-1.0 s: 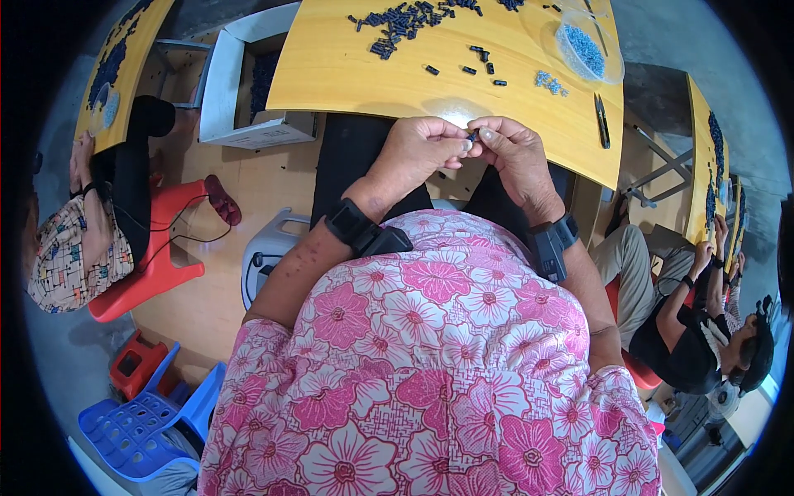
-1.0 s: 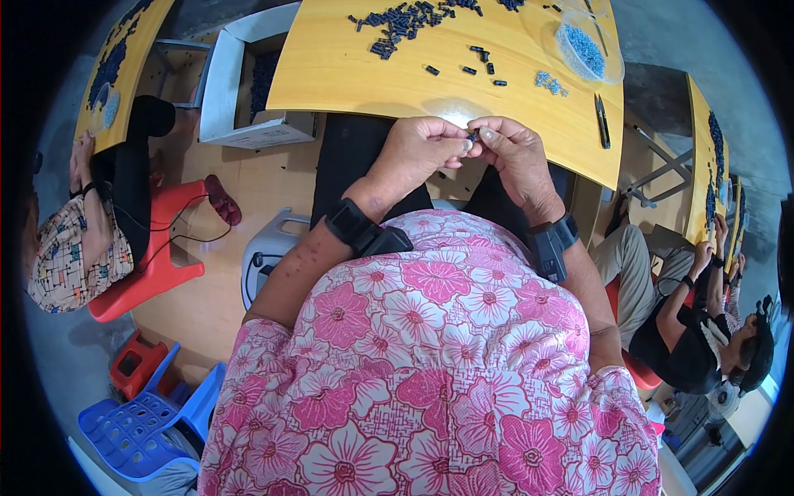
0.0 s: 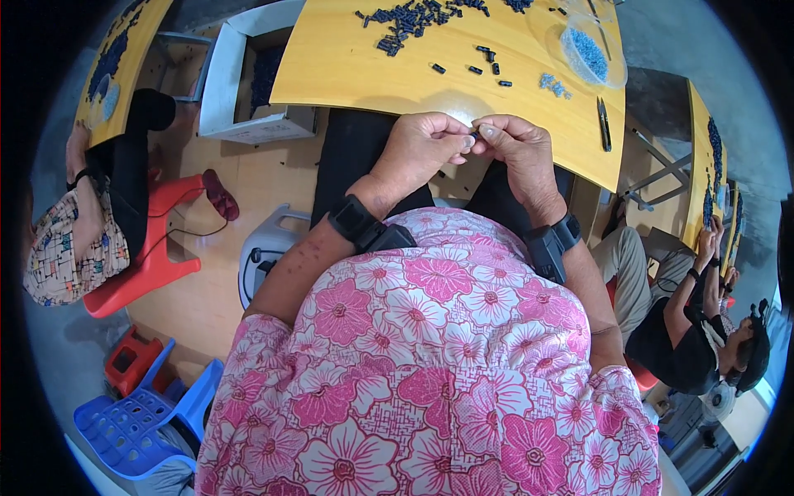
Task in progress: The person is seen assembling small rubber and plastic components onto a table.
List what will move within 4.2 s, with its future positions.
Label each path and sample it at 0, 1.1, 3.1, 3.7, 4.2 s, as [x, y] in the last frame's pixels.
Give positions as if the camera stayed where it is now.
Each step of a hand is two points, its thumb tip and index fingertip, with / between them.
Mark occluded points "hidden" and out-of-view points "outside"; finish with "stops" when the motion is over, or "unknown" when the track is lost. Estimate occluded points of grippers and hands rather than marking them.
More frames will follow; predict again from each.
left hand: [468, 139]/[471, 138] [467, 133]/[470, 130] [468, 122]/[475, 104] [468, 140]/[482, 123] [458, 123]/[468, 119]
right hand: [484, 129]/[476, 126] [495, 118]/[466, 141] [569, 117]/[567, 110] [631, 174]/[628, 171] [497, 77]/[495, 74]

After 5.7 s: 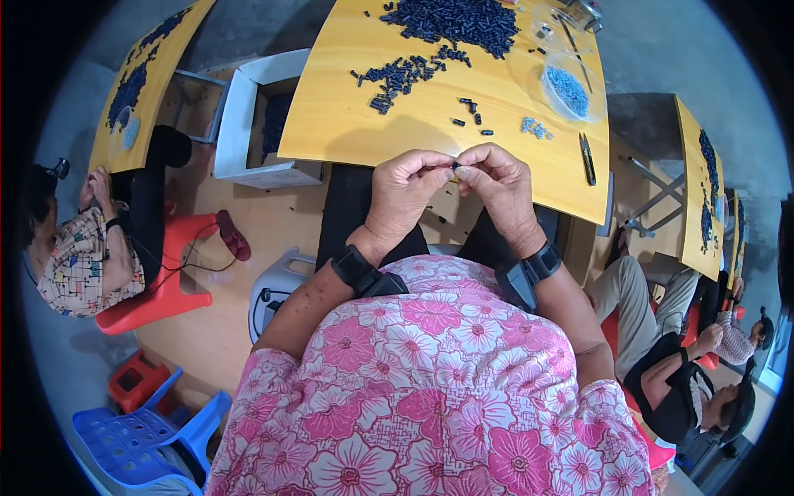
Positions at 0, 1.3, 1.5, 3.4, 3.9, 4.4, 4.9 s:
tiny light blue rubber seal: hidden hidden hidden hidden [528, 142] [482, 160] [466, 169]
left hand: [445, 174]/[448, 162] [453, 182]/[455, 177] [452, 181]/[455, 175] [451, 179]/[453, 173] [452, 178]/[455, 174] [459, 181]/[461, 175] [457, 183]/[460, 178]
right hand: [459, 171]/[460, 165] [522, 152]/[524, 147] [531, 142]/[530, 135] [532, 145]/[534, 143] [532, 147]/[533, 145] [495, 167]/[493, 157] [478, 176]/[473, 166]

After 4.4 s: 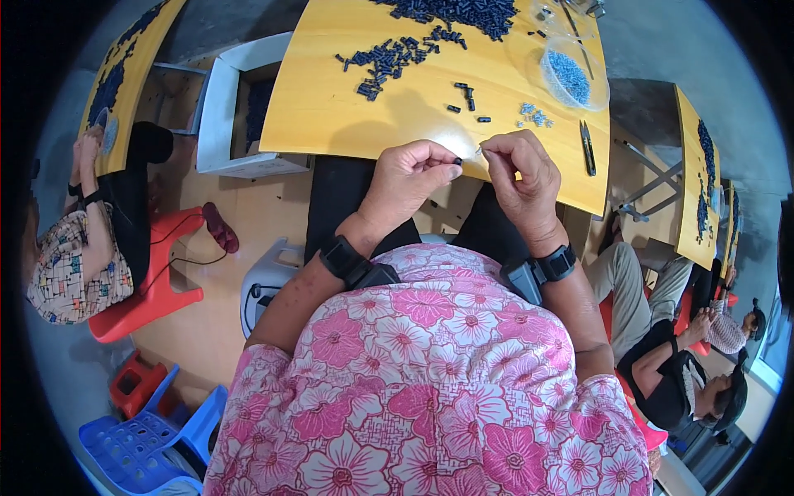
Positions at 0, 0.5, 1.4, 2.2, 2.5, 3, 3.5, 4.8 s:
small black plastic cap: [458, 161] [458, 163] [448, 164] [437, 175] [435, 174] [429, 171] [420, 163] [429, 145]
tiny light blue rubber seal: [479, 150] [461, 159] hidden hidden hidden hidden hidden hidden
left hand: [454, 171]/[456, 164] [452, 174]/[455, 167] [443, 171]/[445, 164] [434, 182]/[434, 180] [430, 180]/[431, 177] [424, 180]/[425, 174] [417, 173]/[417, 167] [427, 153]/[426, 147]
right hand: [493, 157]/[492, 147] [475, 166]/[470, 156] [468, 171]/[455, 161] [394, 97]/[391, 95] [391, 96]/[388, 94] [401, 109]/[399, 102] [409, 141]/[403, 122] [441, 156]/[437, 154]

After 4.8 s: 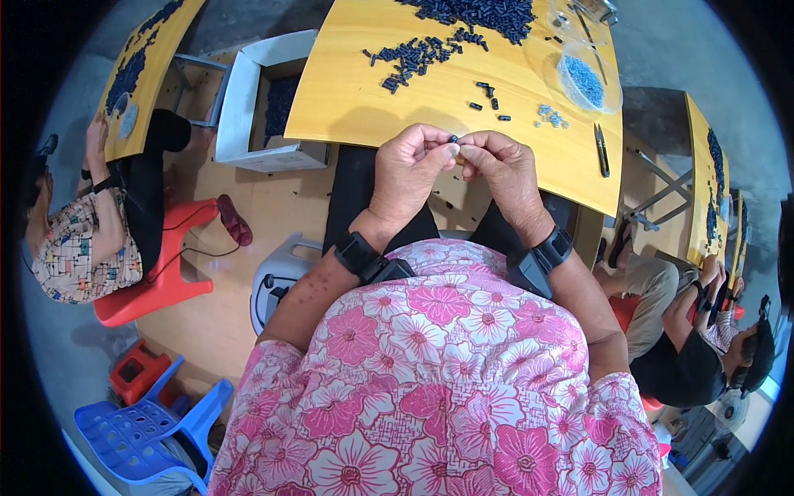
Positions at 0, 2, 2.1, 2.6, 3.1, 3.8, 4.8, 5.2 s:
small black plastic cap: [453, 139] [463, 153] stops
left hand: [451, 147]/[450, 141] [459, 163]/[456, 159] [459, 162]/[456, 158] [460, 162]/[457, 160] [458, 159]/[459, 158] stops

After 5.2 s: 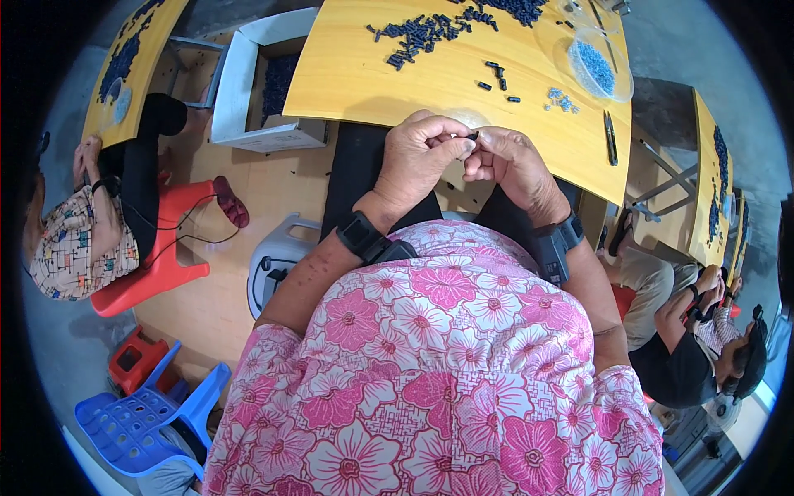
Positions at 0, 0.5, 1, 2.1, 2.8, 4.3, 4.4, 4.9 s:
left hand: [466, 144]/[465, 136] [466, 144]/[465, 135] [474, 151]/[474, 125] [485, 154]/[482, 126] [484, 154]/[480, 128] [469, 150]/[482, 131] [468, 153]/[481, 134] [455, 141]/[471, 123]
right hand: [481, 136]/[467, 147] [485, 135]/[468, 146] [477, 144]/[464, 133] [477, 153]/[467, 133] [479, 154]/[468, 135] [630, 209]/[636, 202] [626, 209]/[633, 203] [564, 124]/[563, 118]

